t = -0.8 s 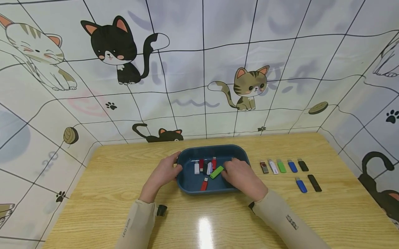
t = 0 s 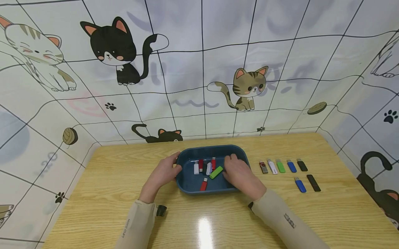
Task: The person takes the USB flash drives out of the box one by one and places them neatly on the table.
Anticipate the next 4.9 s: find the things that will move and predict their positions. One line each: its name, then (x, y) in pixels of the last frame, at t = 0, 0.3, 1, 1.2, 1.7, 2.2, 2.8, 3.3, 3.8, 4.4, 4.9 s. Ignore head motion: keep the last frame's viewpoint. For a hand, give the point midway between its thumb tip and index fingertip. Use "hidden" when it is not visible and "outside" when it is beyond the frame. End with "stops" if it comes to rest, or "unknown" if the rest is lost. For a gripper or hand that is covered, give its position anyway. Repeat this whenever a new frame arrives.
white USB drive with red end: hidden hidden hidden (226, 167) (228, 163) (243, 158) (265, 162) (279, 167) (286, 170) (288, 176) (286, 179)
right hand: (229, 170) (231, 172) (232, 171) (232, 169) (232, 164) (245, 158) (265, 162) (280, 167) (288, 169) (290, 178) (291, 183)

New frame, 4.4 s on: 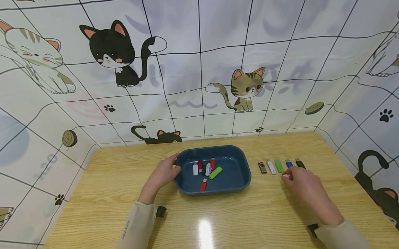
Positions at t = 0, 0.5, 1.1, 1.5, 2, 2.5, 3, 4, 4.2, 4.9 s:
right hand: (288, 177) (290, 183) (290, 183) (289, 179) (263, 164) (235, 164) (226, 165) (216, 175) (216, 176) (221, 174)

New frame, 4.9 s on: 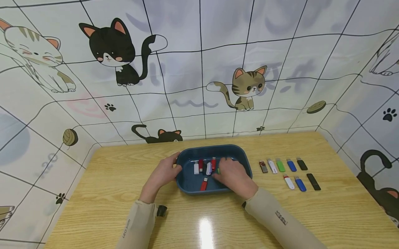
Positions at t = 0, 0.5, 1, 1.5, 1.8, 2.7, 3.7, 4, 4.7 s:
green capped USB drive: (218, 171) (218, 171) (219, 167) (229, 160) (241, 159) (269, 158) (277, 170) (277, 172) (275, 176)
right hand: (222, 173) (224, 175) (224, 171) (231, 161) (242, 160) (270, 160) (278, 174) (279, 174) (277, 180)

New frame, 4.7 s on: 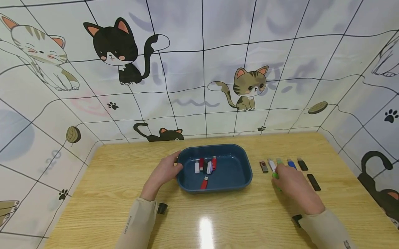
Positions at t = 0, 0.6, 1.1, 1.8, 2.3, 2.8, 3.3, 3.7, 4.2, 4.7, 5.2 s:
green capped USB drive: (276, 176) (276, 176) (277, 179) (279, 183) stops
red USB drive with silver plug: (204, 183) (204, 183) (204, 183) (204, 183) (204, 183) (204, 183) (205, 186) (204, 179) (206, 174) (208, 169) (220, 164)
right hand: (278, 180) (278, 179) (272, 166) (238, 164) (217, 171) (210, 179) (207, 181) (208, 179) (208, 178) (210, 172) (220, 166)

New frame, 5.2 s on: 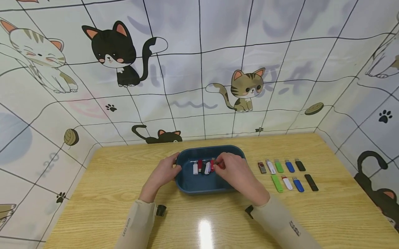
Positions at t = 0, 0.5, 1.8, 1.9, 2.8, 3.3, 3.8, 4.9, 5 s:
red USB drive with silver plug: (218, 165) (237, 162) (263, 170) (263, 171) (267, 183) (264, 179) (264, 179) (266, 185) (266, 185)
right hand: (218, 167) (232, 163) (263, 163) (264, 164) (267, 180) (269, 181) (269, 182) (265, 162) (264, 161)

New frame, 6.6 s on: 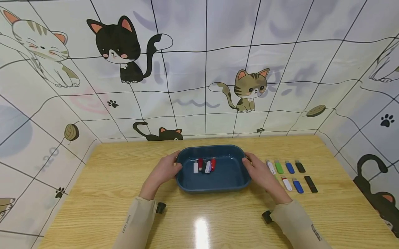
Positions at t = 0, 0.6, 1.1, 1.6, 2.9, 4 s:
left hand: (182, 158) (182, 158) (179, 148) (200, 159) (198, 164) (198, 163)

